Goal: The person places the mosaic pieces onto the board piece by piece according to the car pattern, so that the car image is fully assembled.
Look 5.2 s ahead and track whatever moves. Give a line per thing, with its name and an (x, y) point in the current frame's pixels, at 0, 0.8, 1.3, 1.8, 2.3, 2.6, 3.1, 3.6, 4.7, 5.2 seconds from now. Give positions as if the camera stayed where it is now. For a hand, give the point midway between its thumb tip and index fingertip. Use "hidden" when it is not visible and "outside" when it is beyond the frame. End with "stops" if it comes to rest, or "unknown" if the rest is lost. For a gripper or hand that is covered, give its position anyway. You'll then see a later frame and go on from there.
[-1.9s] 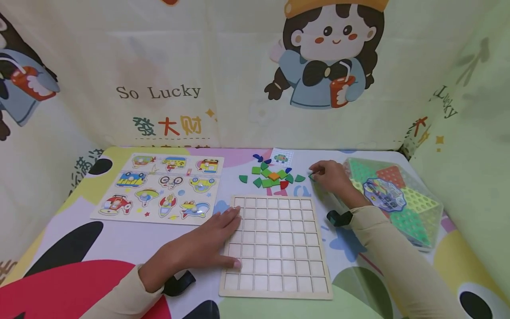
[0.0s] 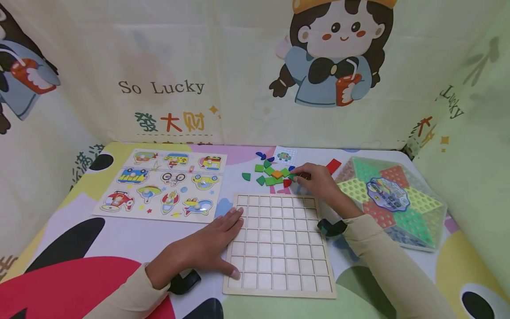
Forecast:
dark green quarter-circle tile: (296, 175) (272, 196) (265, 208) (264, 219) (264, 223) stops
right hand: (294, 177) (272, 197) (265, 208) (264, 219) (262, 224) (261, 222) (267, 207) (278, 195) (289, 167) (286, 165)

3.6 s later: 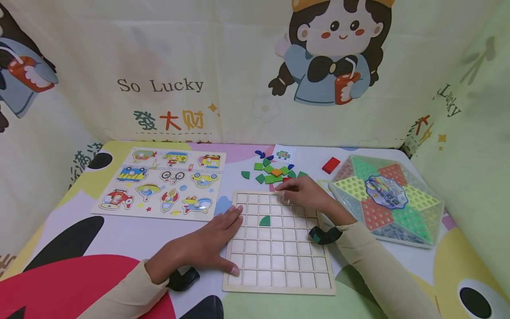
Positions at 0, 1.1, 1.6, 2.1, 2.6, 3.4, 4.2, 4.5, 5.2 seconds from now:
light green square tile: (284, 170) (284, 170) (284, 170) (284, 173) (283, 174) (287, 170) (277, 192) (275, 201) (276, 218)
right hand: (278, 193) (288, 165) (286, 164) (283, 168) (282, 173) (285, 171) (275, 192) (273, 201) (274, 216)

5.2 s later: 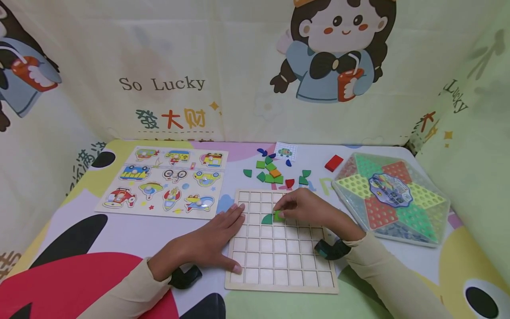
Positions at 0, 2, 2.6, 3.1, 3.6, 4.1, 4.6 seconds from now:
right hand: (276, 214) (277, 215) (286, 195) (305, 177) (305, 175) (304, 179) (302, 181)

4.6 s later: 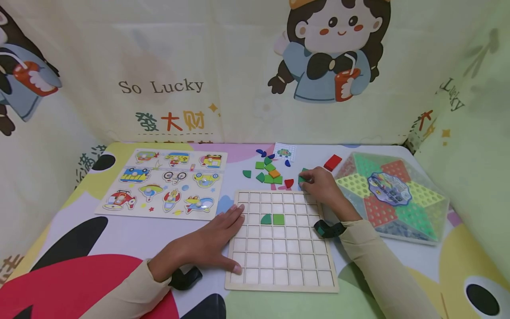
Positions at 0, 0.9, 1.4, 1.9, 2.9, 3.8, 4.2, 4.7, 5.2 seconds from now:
dark green quarter-circle tile: (302, 181) (303, 180) (302, 184) (299, 193) (291, 214) (290, 219) stops
right hand: (301, 181) (304, 179) (304, 182) (300, 190) (290, 212) (288, 218) (288, 217) (289, 208) (296, 187)

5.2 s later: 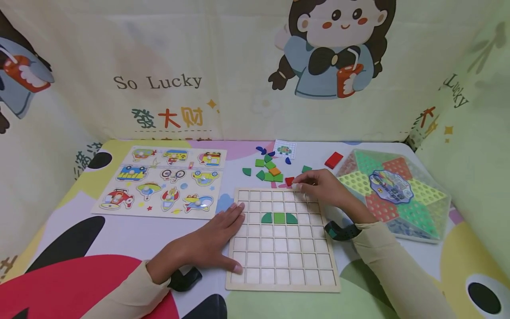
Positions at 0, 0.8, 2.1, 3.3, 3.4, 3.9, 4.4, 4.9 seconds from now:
dark green quarter-circle tile: (306, 169) (306, 169) (305, 171) (292, 180) (290, 182) (272, 196) (260, 210) (253, 232)
right hand: (297, 186) (308, 167) (304, 171) (293, 181) (291, 183) (272, 197) (258, 212) (252, 232)

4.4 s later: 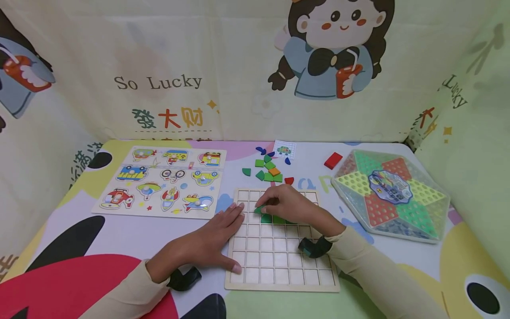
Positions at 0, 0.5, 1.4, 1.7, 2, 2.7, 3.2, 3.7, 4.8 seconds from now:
dark green quarter-circle tile: (260, 210) (252, 231) stops
right hand: (257, 212) (251, 231) (253, 230) (261, 217) (270, 206) (285, 179) (283, 174) stops

